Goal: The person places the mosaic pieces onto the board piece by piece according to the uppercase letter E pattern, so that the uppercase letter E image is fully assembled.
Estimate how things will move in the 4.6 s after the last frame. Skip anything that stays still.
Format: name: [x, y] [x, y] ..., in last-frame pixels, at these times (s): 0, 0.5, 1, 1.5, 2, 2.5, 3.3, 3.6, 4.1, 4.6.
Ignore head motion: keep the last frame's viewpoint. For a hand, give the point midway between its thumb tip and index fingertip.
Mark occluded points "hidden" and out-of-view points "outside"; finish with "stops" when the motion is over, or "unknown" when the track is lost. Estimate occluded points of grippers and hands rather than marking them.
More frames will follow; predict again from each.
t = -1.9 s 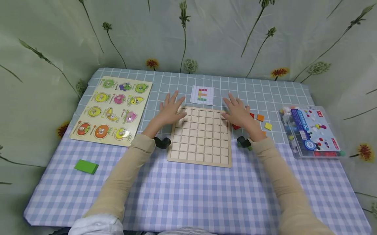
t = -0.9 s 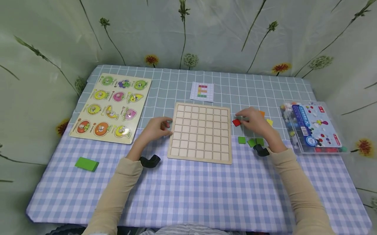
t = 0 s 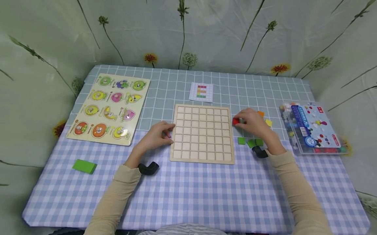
red square mosaic tile: [236, 121] [216, 118] [202, 115] [198, 117] stops
red square mosaic tile: hidden hidden [248, 124] [248, 124] [248, 124] [248, 124] [248, 124] [248, 124] [248, 124] [240, 121]
right hand: [234, 122] [214, 118] [199, 116] [195, 117] [192, 117] [204, 114] [241, 117] [244, 119] [247, 125] [240, 122]

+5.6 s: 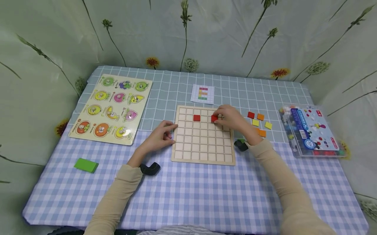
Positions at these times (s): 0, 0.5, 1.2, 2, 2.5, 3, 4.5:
red square mosaic tile: [214, 119] [208, 119] stops
red square mosaic tile: [251, 115] [251, 115] [251, 115] [251, 115] [251, 115] [252, 115] [233, 116]
right hand: [212, 119] [206, 120] [203, 119] [224, 117] [245, 116] [249, 116] [231, 117]

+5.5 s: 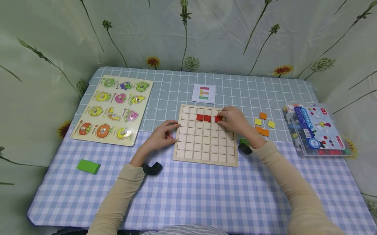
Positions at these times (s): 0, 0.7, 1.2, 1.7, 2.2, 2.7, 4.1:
yellow square mosaic tile: [258, 122] [258, 122] [258, 122] [258, 122] [258, 122] [258, 121] [220, 119]
right hand: [216, 120] [214, 119] [229, 117] [249, 118] [258, 120] [258, 121] [218, 120]

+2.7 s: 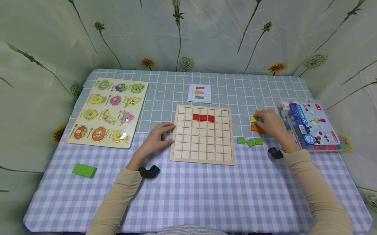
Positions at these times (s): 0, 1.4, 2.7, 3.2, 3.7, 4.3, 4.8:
yellow square mosaic tile: [254, 119] [215, 118] [197, 123] stops
right hand: [254, 120] [214, 119] [196, 124] [193, 125] [208, 123] [236, 118] [254, 111]

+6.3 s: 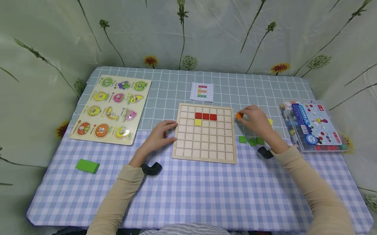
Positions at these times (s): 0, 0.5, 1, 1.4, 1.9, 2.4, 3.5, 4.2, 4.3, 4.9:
orange square mosaic tile: [239, 116] [219, 121] [207, 125] [203, 128] [199, 129] stops
right hand: [238, 117] [217, 122] [204, 126] [201, 128] [196, 129] [198, 129] [245, 124] [254, 126] [254, 127] [249, 125]

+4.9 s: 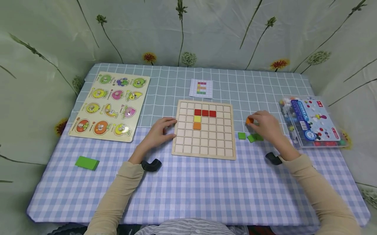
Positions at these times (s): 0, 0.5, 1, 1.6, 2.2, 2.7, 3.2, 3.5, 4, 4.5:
orange square mosaic tile: [249, 121] [233, 124] [218, 125] [209, 125] [204, 126] stops
right hand: [248, 122] [231, 125] [215, 126] [206, 126] [201, 127] [214, 126] [234, 126] [247, 124] [258, 124] [261, 126]

